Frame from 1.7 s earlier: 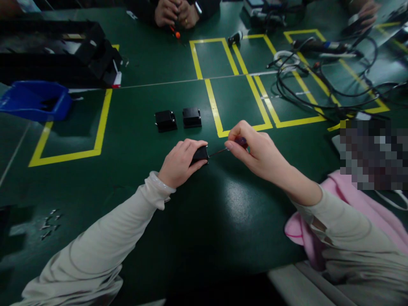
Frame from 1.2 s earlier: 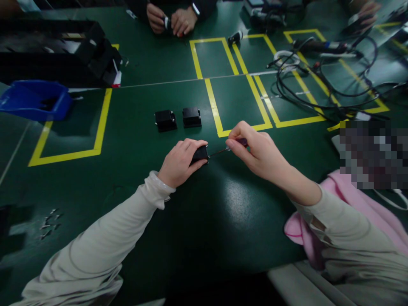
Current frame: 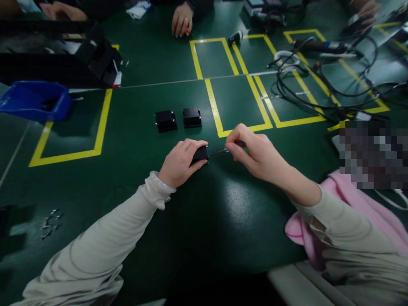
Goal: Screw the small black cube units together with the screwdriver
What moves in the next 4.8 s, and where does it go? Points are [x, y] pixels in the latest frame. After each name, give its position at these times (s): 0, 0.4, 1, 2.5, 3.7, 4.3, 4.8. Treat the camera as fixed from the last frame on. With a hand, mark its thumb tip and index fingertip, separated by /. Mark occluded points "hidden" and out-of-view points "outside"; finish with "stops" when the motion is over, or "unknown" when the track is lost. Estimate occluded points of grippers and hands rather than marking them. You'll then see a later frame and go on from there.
right hand: [227, 145]/[232, 151] [229, 142]/[231, 145] [230, 142]/[231, 143] [228, 144]/[232, 146] stops

